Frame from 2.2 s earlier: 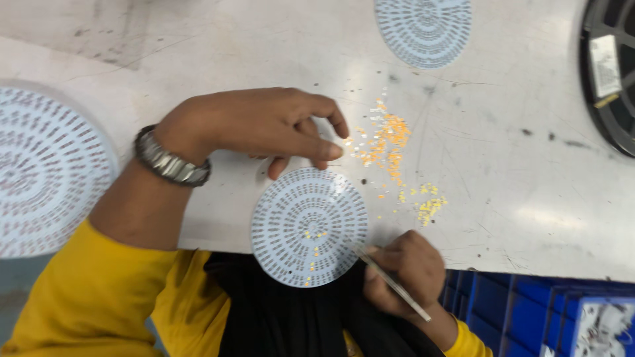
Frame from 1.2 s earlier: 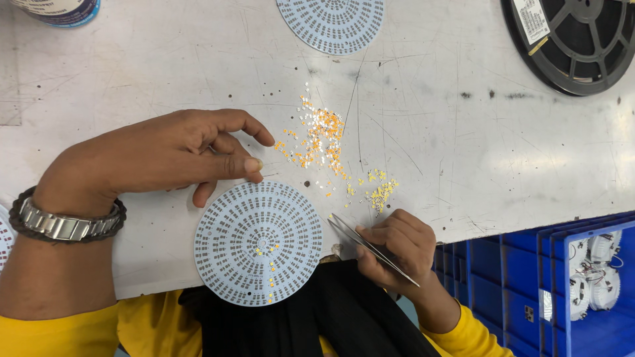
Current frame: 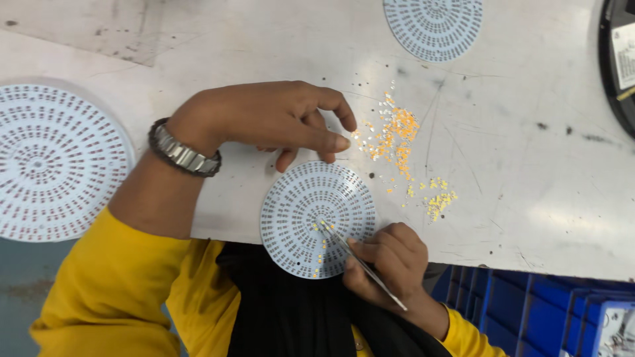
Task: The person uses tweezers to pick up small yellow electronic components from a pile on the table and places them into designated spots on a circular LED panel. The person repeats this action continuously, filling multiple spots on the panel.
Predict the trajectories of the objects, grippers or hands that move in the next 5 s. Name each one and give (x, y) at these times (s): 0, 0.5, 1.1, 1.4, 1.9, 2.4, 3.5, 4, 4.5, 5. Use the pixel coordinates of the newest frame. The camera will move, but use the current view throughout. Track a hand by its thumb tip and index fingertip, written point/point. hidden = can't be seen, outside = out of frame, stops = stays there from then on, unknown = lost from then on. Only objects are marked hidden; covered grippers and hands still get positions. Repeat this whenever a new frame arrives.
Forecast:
metal tweezers: (365, 267) (353, 267) (354, 265) (356, 267) (356, 267) (356, 267) (439, 235) (433, 227) (434, 226) (405, 248)
left hand: (341, 149)/(347, 131) (348, 146)/(351, 129) (346, 147)/(347, 127) (348, 148)/(349, 129) (347, 148)/(346, 131) (347, 148)/(349, 129) (330, 155)/(327, 137) (329, 155)/(322, 140) (331, 155)/(330, 139) (343, 145)/(346, 130)
right hand: (350, 254)/(357, 248) (339, 252)/(347, 246) (339, 252)/(347, 246) (340, 253)/(347, 248) (340, 253)/(349, 249) (340, 253)/(349, 249) (420, 222)/(431, 220) (412, 219)/(423, 211) (420, 215)/(426, 209) (380, 243)/(384, 233)

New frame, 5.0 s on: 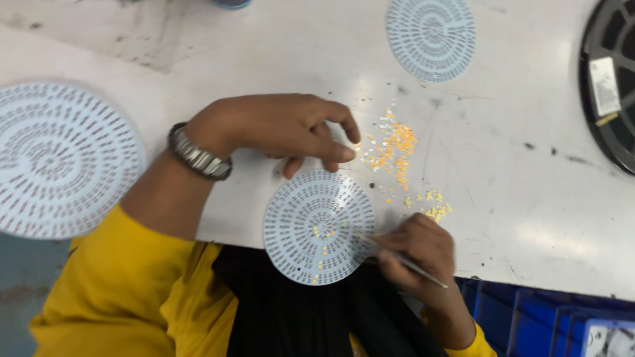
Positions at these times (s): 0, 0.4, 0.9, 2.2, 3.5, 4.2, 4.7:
metal tweezers: (402, 260) (373, 246) (388, 254) (429, 244) (356, 265) (437, 250) (407, 244)
left hand: (346, 157)/(347, 143) (351, 158)/(352, 142) (351, 158)/(348, 141) (338, 165)/(337, 149) (347, 159)/(345, 146) (339, 163)/(341, 145) (338, 166)/(336, 150)
right hand: (377, 254)/(381, 244) (355, 244)/(354, 230) (365, 247)/(369, 235) (411, 234)/(419, 228) (340, 253)/(348, 246) (423, 235)/(431, 234) (389, 238)/(401, 228)

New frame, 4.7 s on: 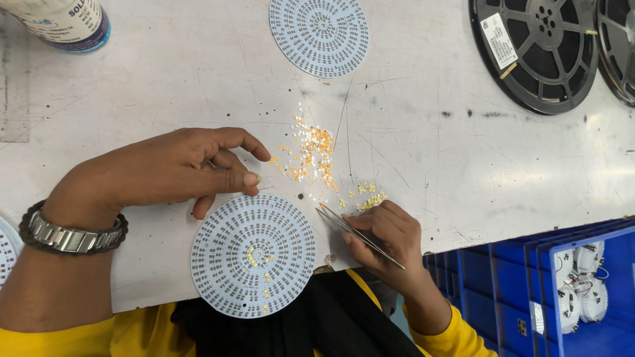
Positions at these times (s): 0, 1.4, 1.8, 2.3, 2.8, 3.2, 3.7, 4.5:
metal tweezers: (362, 236) (313, 287) (317, 289) (318, 293) (374, 244) (366, 245) (364, 249) (365, 244)
left hand: (265, 183)/(268, 163) (271, 173)/(274, 154) (273, 173)/(276, 154) (269, 174)/(273, 156) (268, 182)/(272, 162) (267, 184)/(264, 168) (265, 184)/(265, 165) (269, 182)/(271, 160)
right hand: (345, 235)/(352, 222) (296, 277)/(298, 268) (302, 279)/(303, 271) (300, 285)/(304, 275) (357, 238)/(365, 230) (347, 239)/(355, 232) (346, 243)/(353, 235) (347, 237)/(353, 229)

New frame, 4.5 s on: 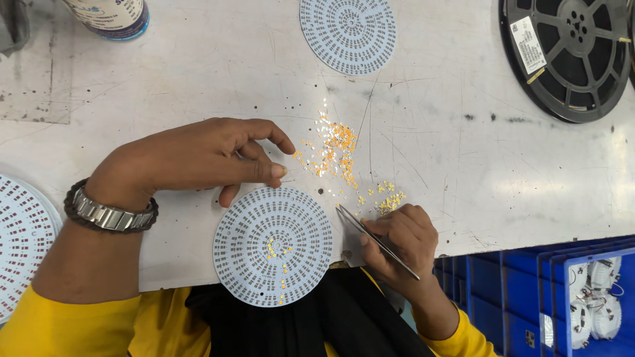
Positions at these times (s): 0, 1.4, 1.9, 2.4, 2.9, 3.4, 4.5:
metal tweezers: (379, 242) (325, 274) (341, 256) (336, 247) (381, 214) (383, 185) (394, 262)
left hand: (291, 174)/(291, 154) (293, 169)/(295, 149) (294, 168)/(295, 148) (298, 164)/(301, 146) (293, 166)/(297, 146) (288, 168)/(293, 151) (285, 178)/(274, 161)
right hand: (361, 234)/(368, 227) (308, 268)/(312, 259) (323, 259)/(318, 244) (321, 255)/(312, 238) (376, 213)/(369, 214) (399, 181)/(383, 182) (375, 253)/(384, 245)

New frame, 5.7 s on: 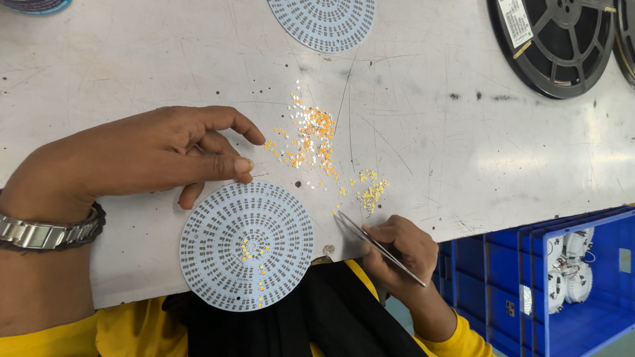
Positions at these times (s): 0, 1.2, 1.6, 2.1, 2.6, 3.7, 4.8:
metal tweezers: (381, 248) (384, 243) (311, 280) (305, 279) (309, 279) (361, 222) (307, 275)
small yellow LED chip: (336, 209) (340, 207) (261, 243) (259, 241) (262, 241) hidden hidden
left hand: (263, 168)/(258, 146) (266, 165)/(265, 139) (267, 157)/(270, 136) (267, 158)/(270, 135) (267, 159)/(268, 136) (255, 169)/(259, 149) (261, 163)/(265, 140)
right hand: (364, 240)/(372, 235) (366, 234)/(372, 225) (293, 271)/(298, 260) (287, 271)/(294, 262) (289, 268)/(295, 260) (344, 216)/(352, 206) (288, 265)/(294, 255)

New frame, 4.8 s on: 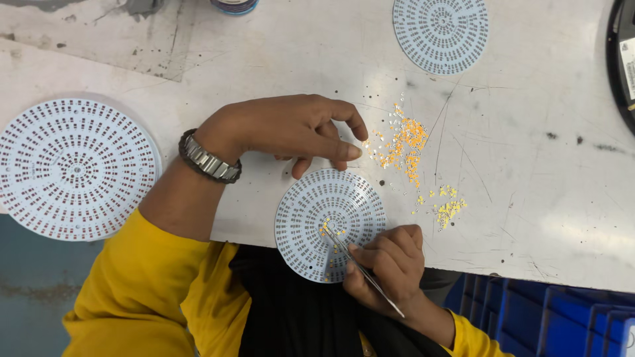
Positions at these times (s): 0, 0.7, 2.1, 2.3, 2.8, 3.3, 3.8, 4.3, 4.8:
metal tweezers: (364, 272) (425, 254) (382, 238) (382, 237) (445, 230) (438, 226) (433, 226) (433, 229) (365, 262)
right hand: (347, 258)/(356, 250) (408, 239)/(420, 237) (364, 245)/(362, 226) (363, 243)/(361, 225) (426, 213)/(433, 210) (424, 216)/(430, 209) (416, 219)/(423, 211) (417, 222)/(424, 212) (348, 253)/(353, 243)

